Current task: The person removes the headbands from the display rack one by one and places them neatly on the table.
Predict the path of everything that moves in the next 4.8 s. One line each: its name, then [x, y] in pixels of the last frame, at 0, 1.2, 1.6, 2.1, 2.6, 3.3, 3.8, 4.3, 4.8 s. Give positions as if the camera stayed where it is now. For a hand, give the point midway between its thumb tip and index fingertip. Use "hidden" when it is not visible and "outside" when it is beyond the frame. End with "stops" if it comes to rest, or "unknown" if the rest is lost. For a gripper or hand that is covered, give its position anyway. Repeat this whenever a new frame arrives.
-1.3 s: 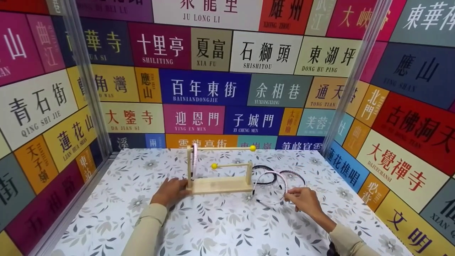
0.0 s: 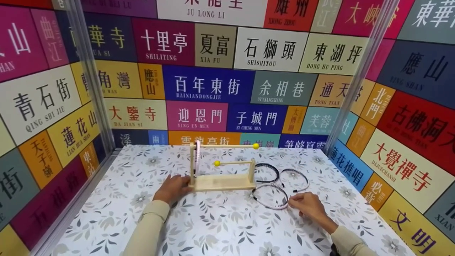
pink toothed headband with black tips: [198, 156] [198, 156] [198, 156] [198, 156] [198, 156] [198, 156] [199, 155] [203, 149] [212, 146]
right hand: [293, 197] [272, 173] [249, 167] [229, 167] [211, 164] [202, 157] [206, 156] [214, 152] [224, 149]

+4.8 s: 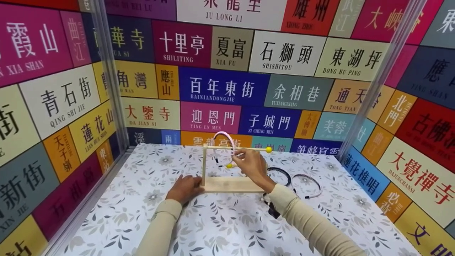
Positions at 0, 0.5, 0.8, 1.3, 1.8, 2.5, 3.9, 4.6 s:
pink toothed headband with black tips: [224, 148] [235, 145] [243, 145] [259, 144] [269, 144] [289, 154] [321, 206] [321, 211]
right hand: [237, 151] [248, 150] [256, 149] [273, 150] [284, 150] [306, 160] [340, 211] [341, 213]

